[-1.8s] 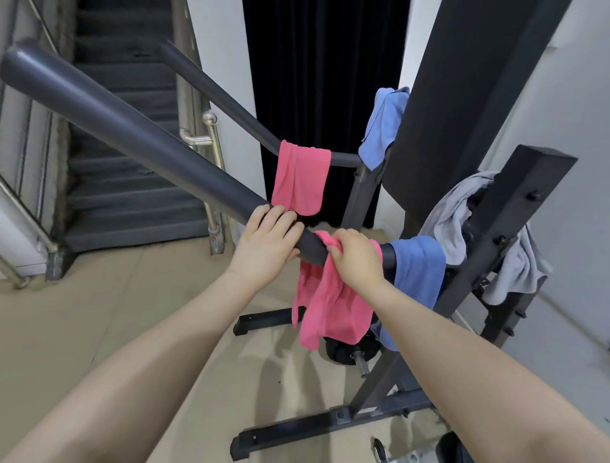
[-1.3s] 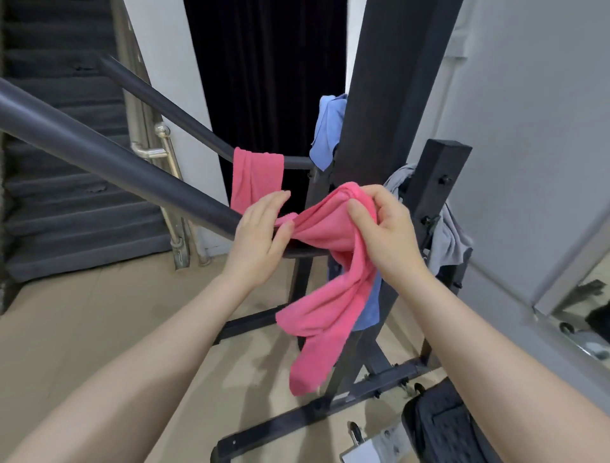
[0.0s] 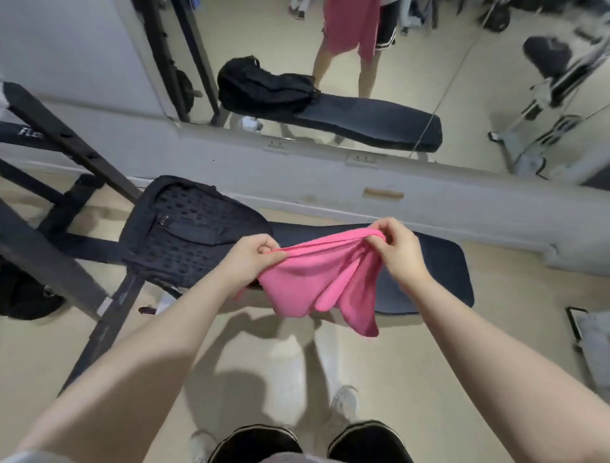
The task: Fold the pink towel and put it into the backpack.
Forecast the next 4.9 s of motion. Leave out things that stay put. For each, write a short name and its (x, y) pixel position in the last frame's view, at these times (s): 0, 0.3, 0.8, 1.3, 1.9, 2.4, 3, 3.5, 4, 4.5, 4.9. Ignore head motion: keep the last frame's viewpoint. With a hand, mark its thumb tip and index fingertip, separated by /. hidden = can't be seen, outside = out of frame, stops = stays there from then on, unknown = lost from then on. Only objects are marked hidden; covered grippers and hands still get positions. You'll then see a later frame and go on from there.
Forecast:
pink towel: (324, 275) (383, 267) (369, 272) (353, 249) (354, 254) (339, 250) (331, 254) (339, 256) (361, 243) (364, 241) (366, 243)
left hand: (287, 255)/(278, 258) (347, 265)/(348, 269) (345, 242)/(343, 245) (312, 242)/(310, 238) (328, 272)/(322, 277) (291, 254)/(292, 255) (371, 267)/(369, 268) (418, 291)/(402, 286) (412, 258)/(412, 261) (417, 256)/(411, 254) (401, 270)/(403, 269)
right hand: (368, 237)/(366, 232) (417, 270)/(416, 274) (396, 252)/(398, 254) (354, 231)/(354, 230) (312, 233)/(305, 233) (304, 211)/(302, 212) (391, 239)/(388, 239) (411, 266)/(412, 266) (414, 248)/(416, 258) (413, 235)/(409, 236) (420, 225)/(417, 222)

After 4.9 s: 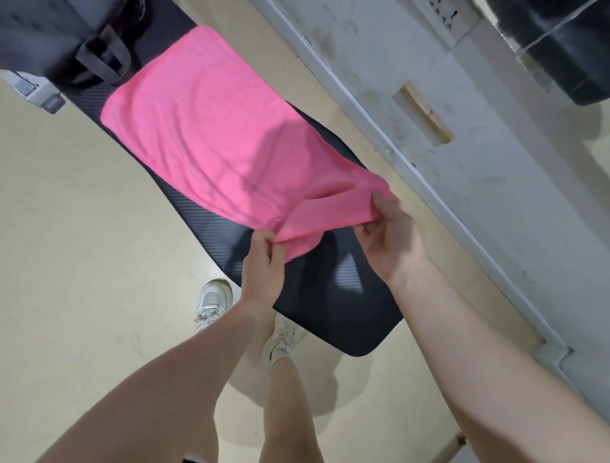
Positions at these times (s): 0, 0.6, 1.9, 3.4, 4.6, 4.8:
pink towel: (234, 148) (261, 182) (247, 172) (189, 146) (294, 227) (298, 230)
left hand: (275, 242)/(278, 243) (305, 307)/(317, 299) (152, 158)/(137, 138) (53, 41)/(45, 48) (300, 311)/(297, 313) (306, 291)/(305, 292)
right hand: (370, 195)/(368, 185) (404, 257)/(402, 250) (219, 191)/(234, 178) (210, 11)/(213, 22) (380, 250)/(375, 248) (384, 246)/(382, 247)

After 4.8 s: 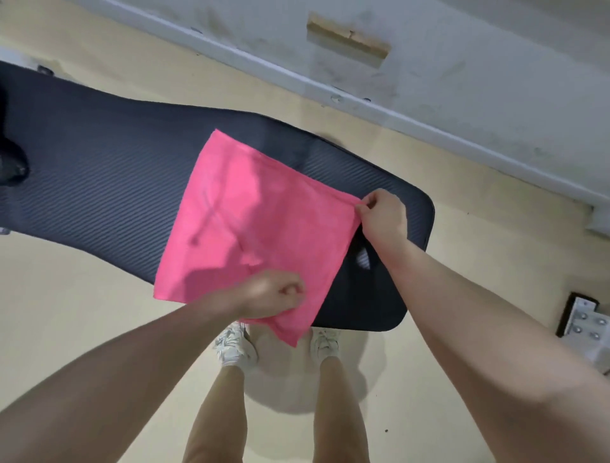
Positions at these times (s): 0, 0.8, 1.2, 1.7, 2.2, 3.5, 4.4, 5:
pink towel: (262, 234) (266, 210) (266, 207) (265, 208) (255, 223) (244, 250) (255, 222) (249, 214)
left hand: (301, 294)/(302, 294) (211, 98)/(219, 90) (206, 268)/(202, 252) (178, 270)/(164, 271) (162, 262)/(150, 263) (142, 278)/(158, 260) (200, 155)/(210, 158) (193, 184)/(214, 166)
right hand: (363, 204)/(361, 206) (370, 162)/(373, 158) (333, 261)/(338, 263) (314, 304)/(311, 280) (304, 305)/(314, 305) (326, 317)/(321, 303) (329, 219)/(331, 218) (308, 202)/(316, 194)

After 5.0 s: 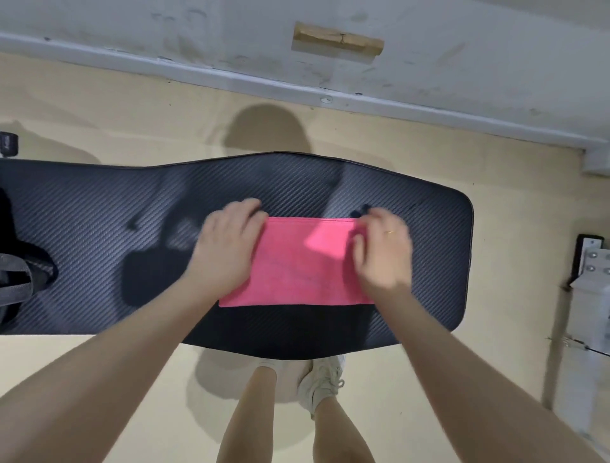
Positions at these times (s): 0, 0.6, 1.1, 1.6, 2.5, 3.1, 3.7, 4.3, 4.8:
pink towel: (305, 261) (302, 258) (302, 255) (293, 259) (268, 263) (275, 257) (276, 251) (286, 249) (296, 249)
left hand: (241, 245)/(254, 219) (287, 284)/(251, 224) (226, 262)/(225, 275) (271, 277)/(260, 265) (297, 272)/(294, 255) (220, 280)/(190, 259) (231, 274)/(213, 261) (316, 333)/(315, 284) (295, 321)/(287, 292)
right hand: (361, 235)/(363, 223) (339, 256)/(346, 220) (360, 242)/(358, 214) (380, 257)/(405, 238) (297, 297)/(294, 253) (286, 319)/(280, 245) (273, 321)/(282, 244) (334, 306)/(295, 268) (323, 272)/(294, 249)

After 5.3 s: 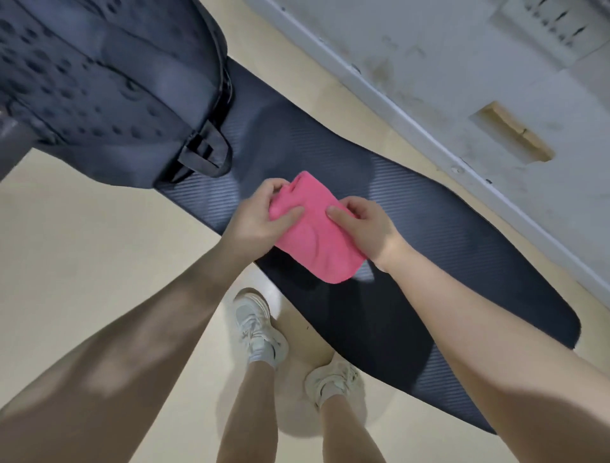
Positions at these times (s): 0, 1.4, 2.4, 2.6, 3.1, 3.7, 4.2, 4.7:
pink towel: (316, 229) (304, 239) (304, 239) (306, 236) (310, 226) (182, 117) (149, 51) (174, 56)
black backpack: (114, 81) (91, 38) (157, 83) (152, 79) (97, 38) (111, 36) (130, 62) (127, 66)
left hand: (308, 206)/(298, 182) outside (75, 57)/outside (69, 52)/outside (119, 81)/(129, 30) (65, 41)/outside (110, 69)/outside (78, 35)/outside
right hand: (326, 206)/(327, 218) outside (101, 49)/outside (98, 19)/outside (272, 171)/(283, 142) (136, 63)/(124, 71) outside (104, 79)/(129, 34)

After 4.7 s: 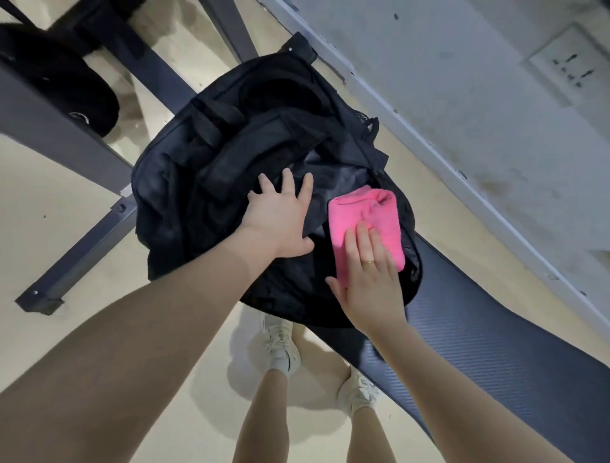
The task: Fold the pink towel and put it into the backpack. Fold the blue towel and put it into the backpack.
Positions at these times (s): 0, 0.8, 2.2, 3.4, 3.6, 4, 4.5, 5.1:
pink towel: (365, 229) (352, 217) (347, 214) stops
black backpack: (272, 186) (270, 185) (299, 200) stops
blue towel: outside outside outside outside outside (179, 268) (517, 417) outside
left hand: (309, 235)/(309, 168) (308, 229)/(321, 164) unknown
right hand: (328, 276)/(351, 233) (332, 260)/(362, 227) unknown

